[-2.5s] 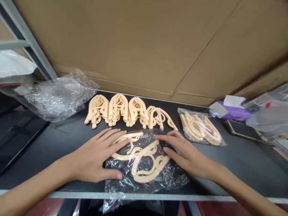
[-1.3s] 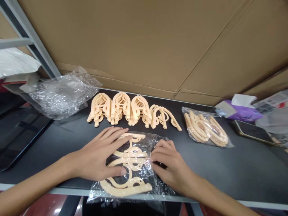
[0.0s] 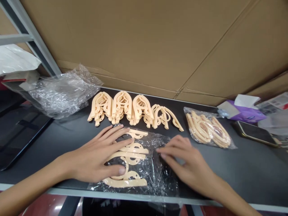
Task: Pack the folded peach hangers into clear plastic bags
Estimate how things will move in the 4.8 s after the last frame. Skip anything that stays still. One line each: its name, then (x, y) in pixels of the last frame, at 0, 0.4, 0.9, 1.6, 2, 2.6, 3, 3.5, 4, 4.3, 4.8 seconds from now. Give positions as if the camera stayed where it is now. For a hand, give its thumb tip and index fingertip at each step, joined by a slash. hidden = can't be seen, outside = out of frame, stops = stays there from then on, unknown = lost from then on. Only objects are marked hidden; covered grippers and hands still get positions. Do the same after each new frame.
folding peach hanger: (169, 118) (169, 116) (171, 115) (185, 126) (201, 148) (205, 147) (209, 156) (210, 159) (211, 161) (217, 170) (177, 164)
left hand: (122, 172)/(134, 140) (123, 167)/(133, 140) (123, 167)/(134, 140) (122, 166)/(134, 139) (121, 165)/(134, 140) (120, 164)/(133, 139) (118, 163)/(132, 139) (122, 160)/(133, 138) (124, 162)/(134, 138) (120, 161)/(132, 139) (121, 164)/(133, 138)
right hand: (165, 151)/(158, 152) (169, 123)/(171, 117) (185, 120)/(179, 116) (225, 140)/(217, 136) (243, 163)/(233, 158) (177, 151)/(168, 144) (195, 167)/(194, 164) (214, 172)/(219, 153) (217, 173)/(221, 157) (225, 181)/(227, 165) (185, 174)/(191, 160)

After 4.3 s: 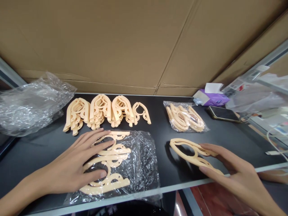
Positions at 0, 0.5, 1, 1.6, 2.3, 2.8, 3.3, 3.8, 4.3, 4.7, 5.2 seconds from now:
clear plastic bag with hangers: (120, 168) (118, 167) (118, 168) (120, 165) (120, 165) (114, 163) (120, 163) (121, 163) stops
folding peach hanger: (193, 154) (156, 158) (144, 150) (128, 147) (128, 151) (112, 146) (110, 150) (109, 148) stops
folding peach hanger: (141, 113) (141, 113) (141, 113) (141, 113) (141, 113) (141, 113) (141, 113) (141, 113) (141, 113) (148, 116) (160, 121)
left hand: (103, 169)/(114, 143) (105, 171)/(114, 142) (106, 169)/(113, 138) (106, 156)/(106, 130) (105, 157)/(106, 130) (107, 163)/(110, 134) (107, 169)/(111, 135) (106, 159)/(111, 136) (106, 161)/(110, 138) stops
right hand: (200, 163)/(201, 148) (164, 165)/(167, 151) (152, 158)/(160, 145) (141, 156)/(143, 133) (143, 161)/(142, 140) (127, 154)/(128, 133) (125, 155)/(129, 136) (131, 148)/(132, 138) (139, 124)/(139, 119) (144, 124)/(151, 120) (164, 128)/(169, 119)

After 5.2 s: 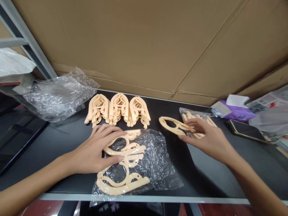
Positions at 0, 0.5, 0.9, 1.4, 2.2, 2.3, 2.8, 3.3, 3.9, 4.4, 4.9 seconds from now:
clear plastic bag with hangers: (136, 164) (133, 165) (129, 165) (131, 166) (130, 167) (130, 167) (130, 167) (148, 167) (165, 173) (162, 175) (163, 176)
folding peach hanger: (124, 145) (124, 145) (122, 145) (123, 145) (122, 146) (122, 146) (123, 146) (132, 151) (155, 174) (154, 178) (154, 178)
folding peach hanger: (176, 127) (164, 170) (136, 174) (130, 176) (119, 180) (119, 180) (118, 179) (146, 183) (183, 185) (184, 188) (184, 188)
left hand: (121, 156)/(127, 136) (123, 157)/(128, 137) (122, 158)/(128, 137) (122, 158)/(128, 136) (121, 159)/(129, 136) (121, 159)/(129, 136) (121, 158)/(128, 136) (134, 158)/(129, 145) (150, 153)/(146, 146) (147, 133)/(154, 128) (143, 136)/(147, 141)
right hand: (180, 135)/(186, 126) (183, 184)/(189, 166) (159, 186)/(156, 162) (158, 186)/(152, 160) (148, 197)/(149, 164) (147, 196)/(150, 164) (152, 171)/(156, 151) (176, 147)/(173, 152) (186, 143)/(179, 139) (181, 146)/(179, 141) (194, 150)/(179, 148)

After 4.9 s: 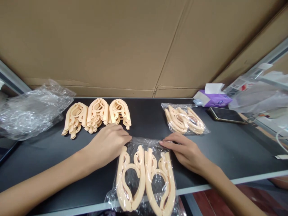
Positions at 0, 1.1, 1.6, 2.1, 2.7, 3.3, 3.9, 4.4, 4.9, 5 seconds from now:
clear plastic bag with hangers: (145, 176) (145, 179) (147, 179) (164, 177) (149, 117) (148, 118) (150, 118) (150, 119) (150, 120) (150, 122)
folding peach hanger: (131, 179) (131, 179) (132, 182) (149, 181) (143, 120) (142, 122) (142, 123) stops
folding peach hanger: (160, 183) (160, 183) (172, 185) (183, 187) (158, 117) (156, 120) (157, 121) stops
left hand: (124, 139)/(129, 143) (110, 148)/(129, 150) (123, 163)/(133, 157) (120, 163)/(135, 153) (120, 156)/(132, 147) (120, 156)/(132, 147) (138, 99)/(137, 93) (134, 101)/(135, 100) (148, 104)/(142, 105) (147, 107)/(146, 105)
right hand: (174, 144)/(160, 144) (175, 154)/(165, 148) unknown

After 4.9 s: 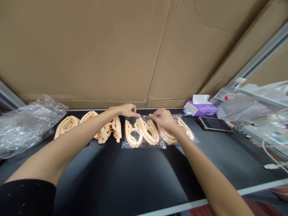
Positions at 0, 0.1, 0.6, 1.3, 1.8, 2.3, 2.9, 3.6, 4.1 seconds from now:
folding peach hanger: (150, 132) (150, 134) (152, 138) (149, 136) (150, 134) (150, 134) (149, 132) stops
left hand: (140, 115)/(135, 116) (139, 118)/(139, 116) (142, 117)/(141, 119) (128, 117)/(134, 116) (127, 115)/(135, 112) unknown

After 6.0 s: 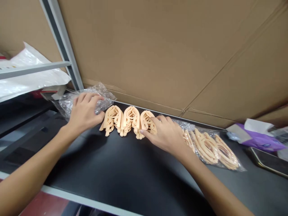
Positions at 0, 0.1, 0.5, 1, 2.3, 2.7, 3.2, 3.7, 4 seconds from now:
empty clear plastic bag: (86, 101) (86, 101) (91, 100) (134, 184) (154, 194) (153, 187) (162, 180) (165, 182) (162, 181)
left hand: (103, 111)/(105, 103) (102, 112)/(99, 103) (92, 98)/(92, 94) outside/(140, 207) (122, 158)/(127, 156) (124, 153)/(126, 156) (123, 152)/(125, 154) (122, 151)/(125, 154) (121, 149)/(125, 153)
right hand: (142, 130)/(151, 120) (142, 131)/(150, 120) (145, 130)/(149, 124) (147, 130)/(150, 119) outside/(149, 190) (159, 204)/(145, 188) outside outside outside

